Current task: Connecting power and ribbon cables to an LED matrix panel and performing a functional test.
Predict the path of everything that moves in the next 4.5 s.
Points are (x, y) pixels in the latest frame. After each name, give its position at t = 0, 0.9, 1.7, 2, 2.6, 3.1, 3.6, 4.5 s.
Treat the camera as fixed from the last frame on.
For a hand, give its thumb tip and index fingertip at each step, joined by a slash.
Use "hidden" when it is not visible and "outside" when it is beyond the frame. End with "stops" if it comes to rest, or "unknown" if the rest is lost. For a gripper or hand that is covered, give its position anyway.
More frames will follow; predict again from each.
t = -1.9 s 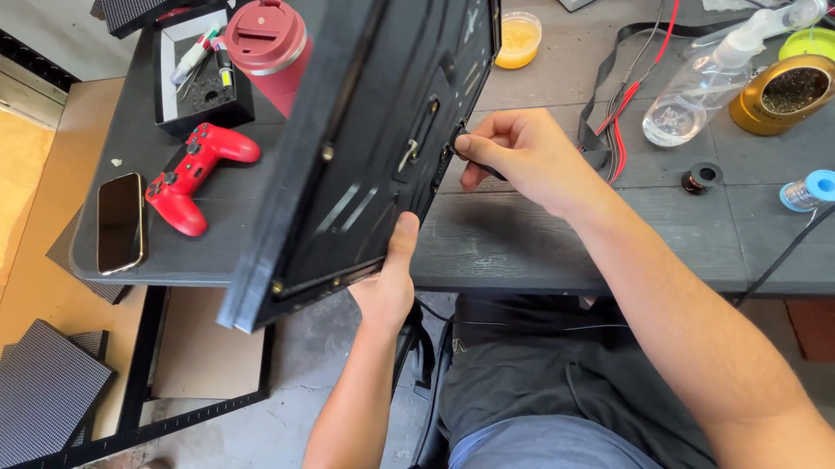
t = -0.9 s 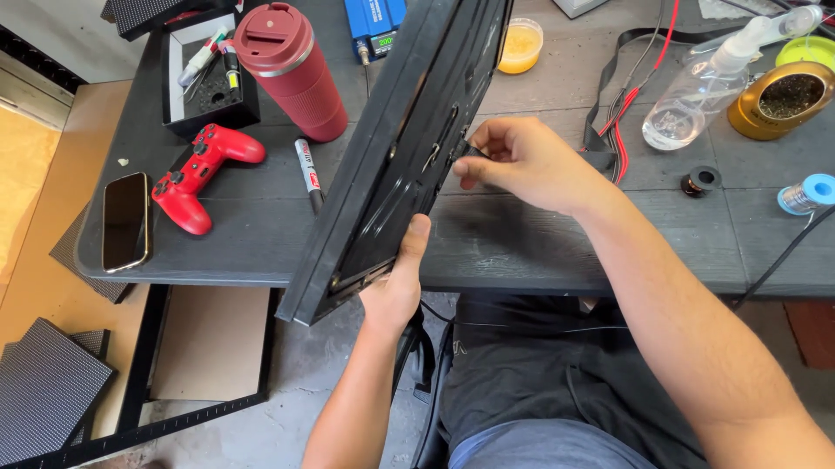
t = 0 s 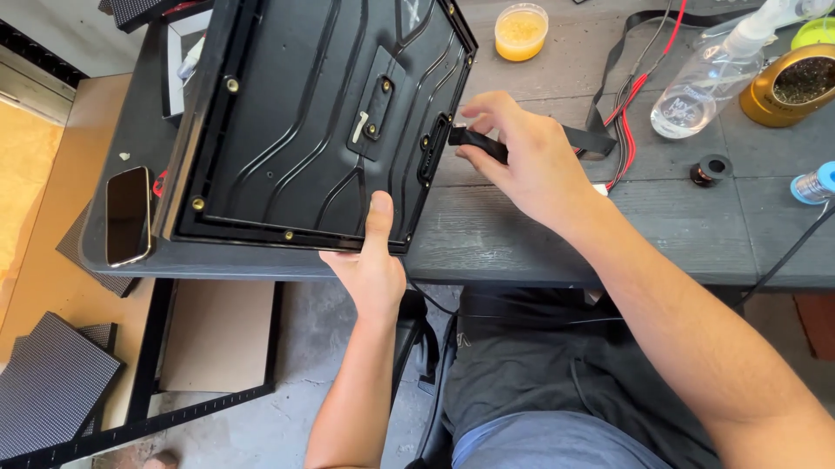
square black LED matrix panel: (326, 111) (371, 122) (403, 131) (392, 124) (327, 107) (364, 65) (396, 70) (413, 74)
black ribbon cable: (594, 134) (596, 134) (593, 137) (594, 138) (600, 79) stops
red and black power cable with white connectors: (625, 130) (625, 130) (625, 130) (625, 130) (625, 130) (633, 95) (579, 122) (568, 121)
left hand: (386, 193)/(358, 179) (418, 205)/(386, 185) (431, 210)/(411, 185) (429, 209)/(401, 183) (391, 196)/(368, 183) (421, 143)/(393, 135) (449, 149)/(423, 134) (464, 158)/(442, 139)
right hand: (472, 146)/(466, 116) (462, 157)/(466, 132) (466, 165)/(476, 135) (469, 161)/(476, 138) (588, 195)/(584, 174) (553, 164)/(548, 145) (528, 133)/(525, 116) (552, 170)/(551, 161)

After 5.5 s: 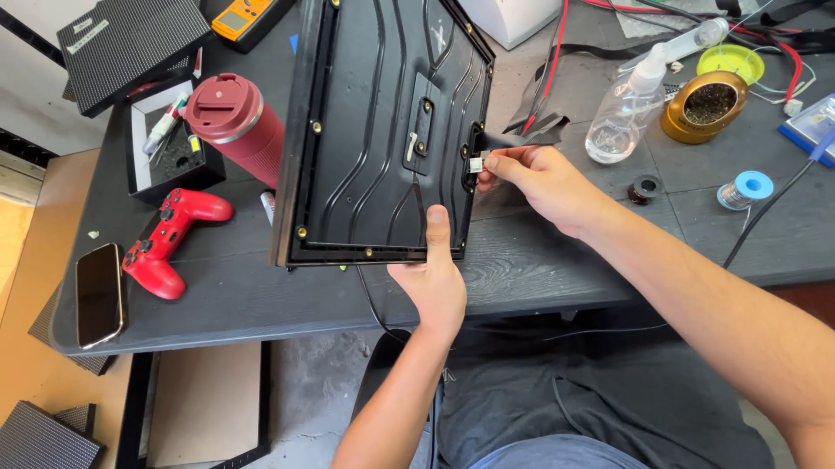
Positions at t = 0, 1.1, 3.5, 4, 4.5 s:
square black LED matrix panel: (385, 130) (414, 128) (556, 193) (537, 194) (538, 196)
red and black power cable with white connectors: (524, 133) (530, 125) (525, 92) stops
left hand: (444, 211)/(420, 192) (466, 206)/(431, 185) (507, 243)/(539, 218) (462, 269)/(521, 218) (486, 287)/(528, 239)

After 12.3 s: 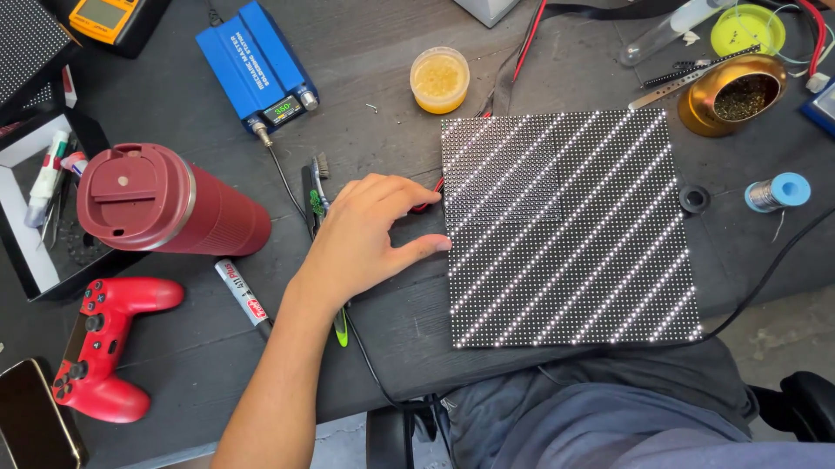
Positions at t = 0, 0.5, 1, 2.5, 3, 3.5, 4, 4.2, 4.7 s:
square black LED matrix panel: (565, 228) (565, 228) (565, 228) (629, 216) (622, 232) (624, 217) stops
left hand: (445, 245)/(439, 200) (451, 247)/(442, 201) (459, 247)/(457, 195) (454, 217)/(471, 180) (467, 201)/(451, 157) (515, 44)/(569, 92) (437, 33)/(516, 55) (434, 43)/(508, 64) (424, 46)/(501, 60)

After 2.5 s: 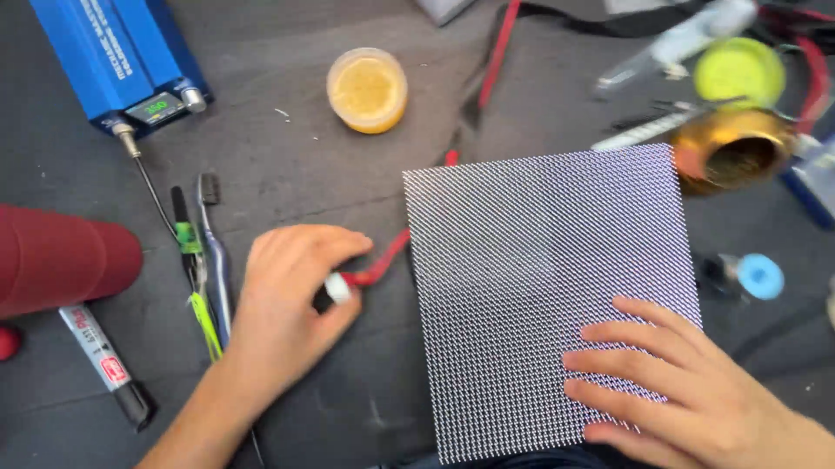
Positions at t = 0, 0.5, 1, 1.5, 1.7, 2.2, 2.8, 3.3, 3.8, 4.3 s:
left hand: (349, 288)/(368, 250) (329, 318)/(330, 234) (385, 129)/(478, 182) (296, 75)/(417, 114) (307, 79)/(414, 117) (294, 81)/(403, 111) (339, 111)/(432, 139) (371, 132)/(441, 151) (392, 145)/(453, 163) (418, 159)/(471, 180)
right hand: (584, 434)/(570, 391) (544, 465)/(533, 349) (562, 456)/(544, 363) (558, 425)/(530, 340) (509, 410)/(487, 308) (513, 304)/(481, 285) (497, 324)/(479, 282) (503, 323)/(475, 281) (470, 400)/(478, 288) (482, 423)/(480, 290)

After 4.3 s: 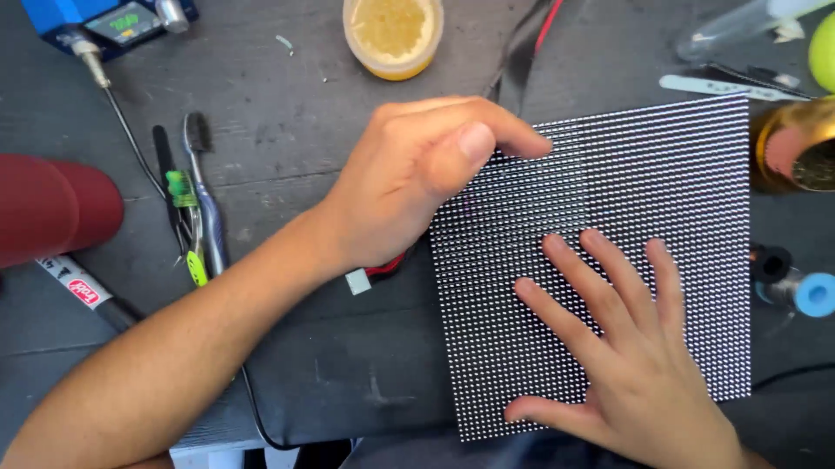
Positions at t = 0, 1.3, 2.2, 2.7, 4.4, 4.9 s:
square black LED matrix panel: (594, 263) (594, 263) (614, 305) (601, 304) stops
left hand: (484, 128)/(537, 153) (539, 158)/(559, 132) (209, 238)/(178, 206) (287, 240)/(249, 259) outside outside/(779, 205)
right hand: (500, 418)/(520, 282) (574, 461)/(601, 387) outside outside unknown

